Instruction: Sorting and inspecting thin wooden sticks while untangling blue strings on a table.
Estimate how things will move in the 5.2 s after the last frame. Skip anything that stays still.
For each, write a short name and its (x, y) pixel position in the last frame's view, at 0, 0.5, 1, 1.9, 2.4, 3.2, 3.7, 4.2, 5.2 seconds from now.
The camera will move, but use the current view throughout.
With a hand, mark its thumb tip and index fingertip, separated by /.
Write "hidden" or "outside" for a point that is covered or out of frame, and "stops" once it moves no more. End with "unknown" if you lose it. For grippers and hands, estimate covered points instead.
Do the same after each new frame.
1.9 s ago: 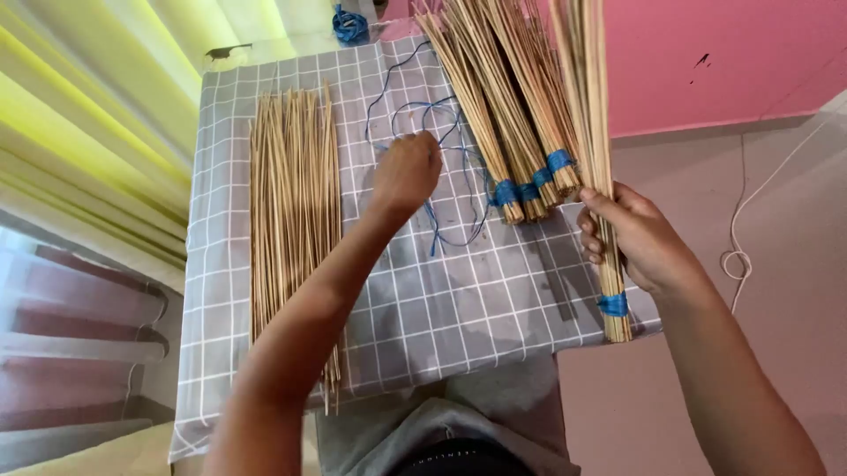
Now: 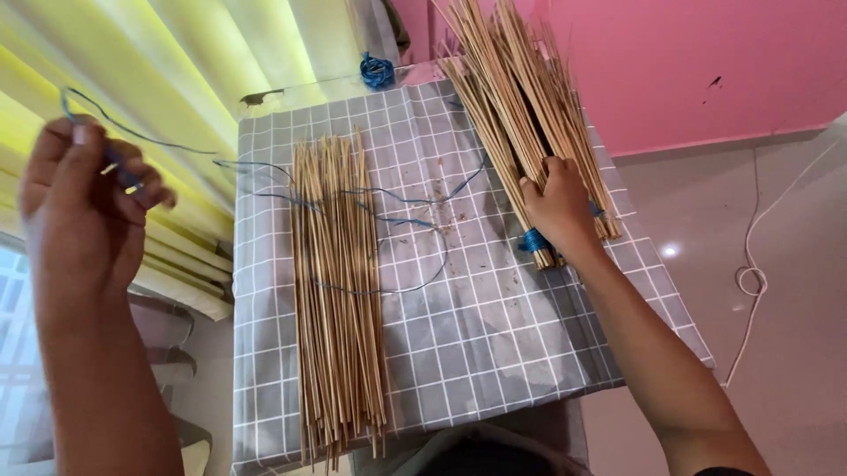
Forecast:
stick bundle tied with blue string: (500, 152) (497, 156) (497, 153) (496, 144) (489, 143) (490, 139) (499, 142) (494, 137) (471, 164)
thin blue string: (199, 152) (164, 208) (102, 311) (478, 342) (478, 342) (483, 348) (480, 347) (454, 335) (414, 367)
thin blue string: (377, 218) (336, 195) stops
right hand: (525, 179)/(543, 166) (518, 190)/(538, 172) (523, 189)/(543, 172) (513, 179)/(528, 149) (501, 186)/(520, 160) (506, 189)/(521, 180) (524, 179)/(537, 169) (507, 186)/(521, 175) (410, 222)/(415, 172)

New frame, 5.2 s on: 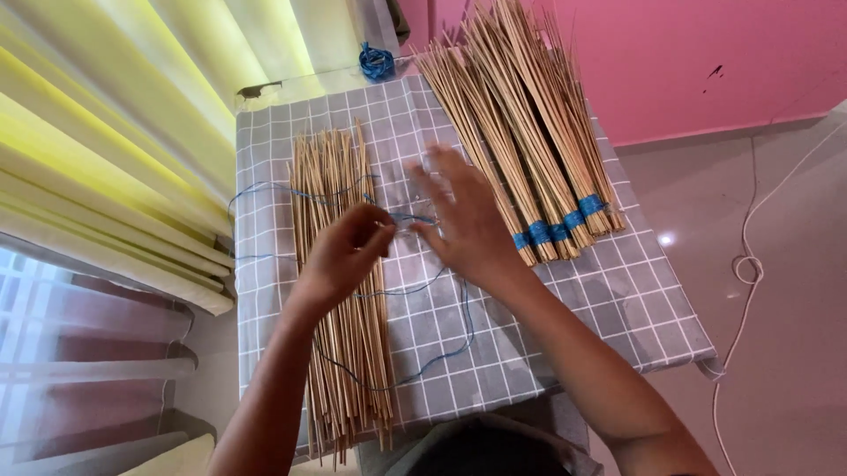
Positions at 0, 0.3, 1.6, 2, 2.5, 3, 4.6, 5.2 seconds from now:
thin blue string: (423, 368) hidden (512, 151) (474, 146) (459, 188) stops
thin blue string: (328, 197) (328, 197) (328, 197) (328, 202) (376, 157) (444, 84) (289, 134) (242, 163)
left hand: (387, 230)/(391, 223) (338, 256)/(343, 245) (282, 267)/(293, 248) (266, 241)/(268, 235) (317, 174)/(326, 171) outside/(136, 46) unknown
right hand: (415, 219)/(421, 168) (642, 148)/(628, 145) (536, 138)/(531, 156) (500, 199)/(497, 155) (384, 241)/(373, 205) (519, 217)/(479, 220) (462, 231)/(465, 258) (457, 235)/(455, 265)

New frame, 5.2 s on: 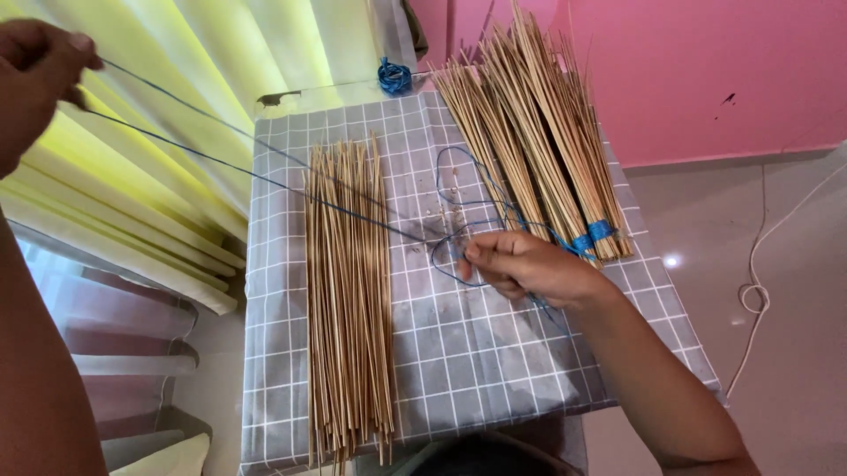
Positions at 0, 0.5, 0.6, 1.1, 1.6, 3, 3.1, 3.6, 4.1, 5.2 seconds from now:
thin blue string: (271, 175) (347, 232) (360, 238) (502, 283) (427, 238) (455, 333) (454, 316) (476, 258) (459, 218) (442, 198)
left hand: (84, 37)/(91, 61) (195, 176)/(202, 180) (214, 188)/(212, 189) (452, 326)/(467, 341) (368, 212)/(372, 240) (378, 304)/(393, 319) (375, 298)/(393, 319) (401, 234)/(415, 249) (392, 207)/(400, 217) (427, 171)/(425, 179)
right hand: (469, 252)/(466, 281) (506, 297)/(502, 312) (511, 287)/(508, 306) (569, 252)/(551, 274) (489, 302)/(471, 310) (516, 328)/(519, 351) (512, 327)/(515, 355) (530, 276)/(530, 286) (513, 231)/(512, 237) (444, 241)/(457, 242)

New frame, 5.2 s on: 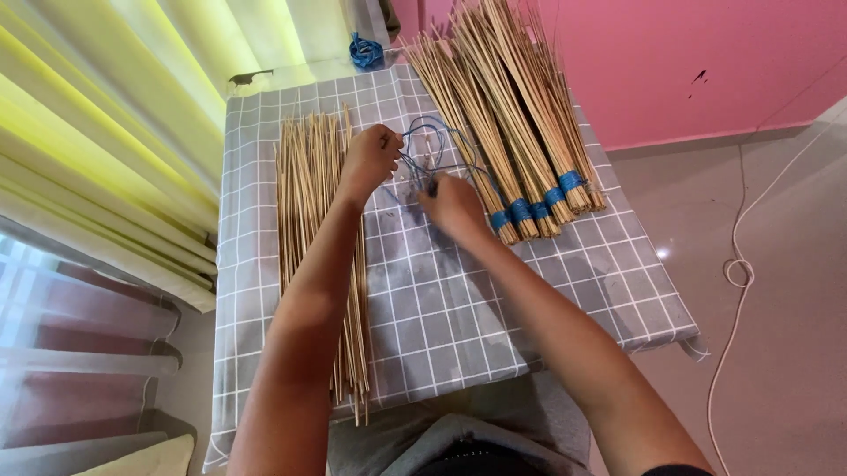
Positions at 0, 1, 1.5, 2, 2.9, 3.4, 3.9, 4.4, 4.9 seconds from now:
thin blue string: (437, 152) (440, 170) (438, 180) (432, 164) stops
thin blue string: (414, 161) (430, 192) (425, 192) (425, 180) stops
small bunch of thin wooden sticks: hidden hidden hidden hidden (284, 289) (284, 244) (425, 207) (432, 212) (435, 233)
left hand: (398, 136)/(398, 147) (391, 155)/(417, 127) (418, 153)/(445, 119) (341, 168)/(352, 164) (294, 318)/(281, 325) (315, 301)/(309, 298) (299, 303)/(290, 300) (287, 315)/(282, 323) (302, 310)/(298, 310)
right hand: (417, 203)/(431, 206) (481, 185)/(493, 188) (460, 200)/(470, 201) (377, 231)/(374, 215) (438, 306)/(432, 302) (417, 315)/(407, 315) (442, 293)/(429, 301) stops

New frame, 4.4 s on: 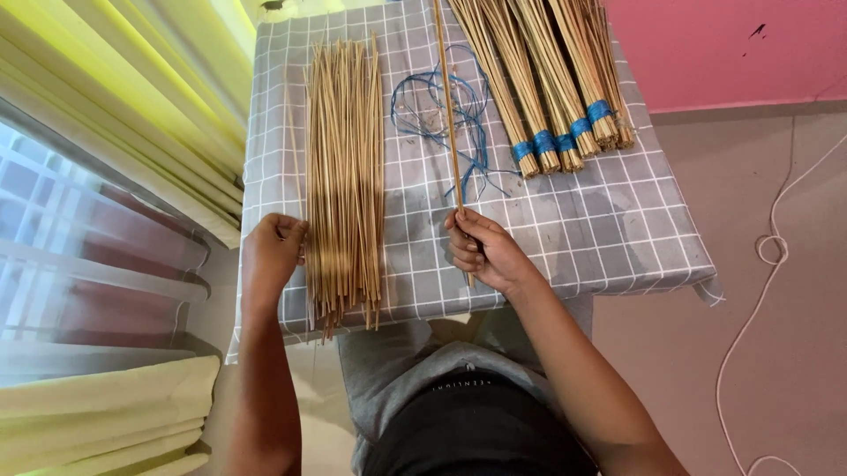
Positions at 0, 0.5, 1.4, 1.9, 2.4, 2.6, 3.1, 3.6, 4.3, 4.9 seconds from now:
small bunch of thin wooden sticks: (451, 130) (453, 151) (455, 156) (457, 154) (459, 156) (459, 156) (442, 147) (452, 143) (457, 149) (454, 164)
left hand: (307, 225)/(302, 233) (320, 214)/(316, 216) (365, 225)/(361, 225) (367, 226)/(363, 225) (370, 227)/(366, 225) (371, 228)/(366, 226) (421, 216)/(416, 215) (372, 202)/(371, 206) (326, 217)/(322, 219) (419, 218)/(426, 216)

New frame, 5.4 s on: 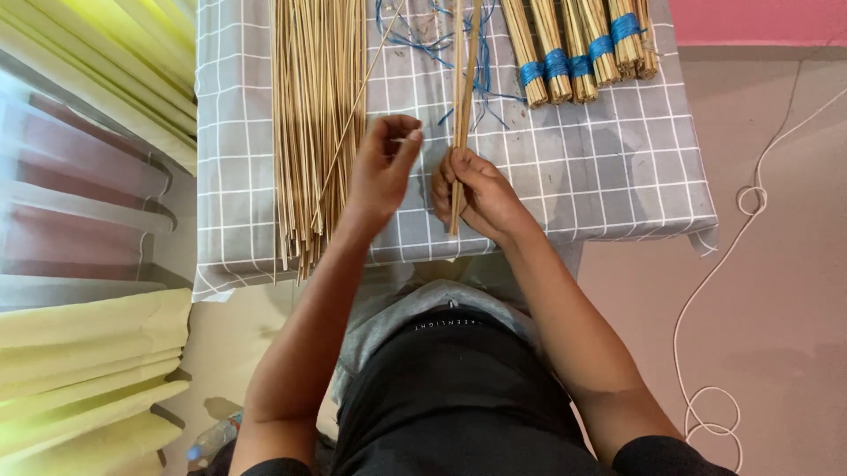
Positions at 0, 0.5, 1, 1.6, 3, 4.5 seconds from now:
small bunch of thin wooden sticks: (462, 93) (465, 76) (463, 66) (463, 59) (462, 61) (457, 63)
left hand: (416, 135)/(414, 126) (316, 150)/(300, 147) (320, 139)/(312, 140) (368, 143)/(374, 150) (422, 129)/(421, 130) (424, 136)/(422, 137)
right hand: (454, 145)/(447, 176) (461, 142)/(445, 162) (461, 142)/(444, 162) (458, 143)/(435, 151) (452, 144)/(435, 161) (439, 158)/(429, 161)

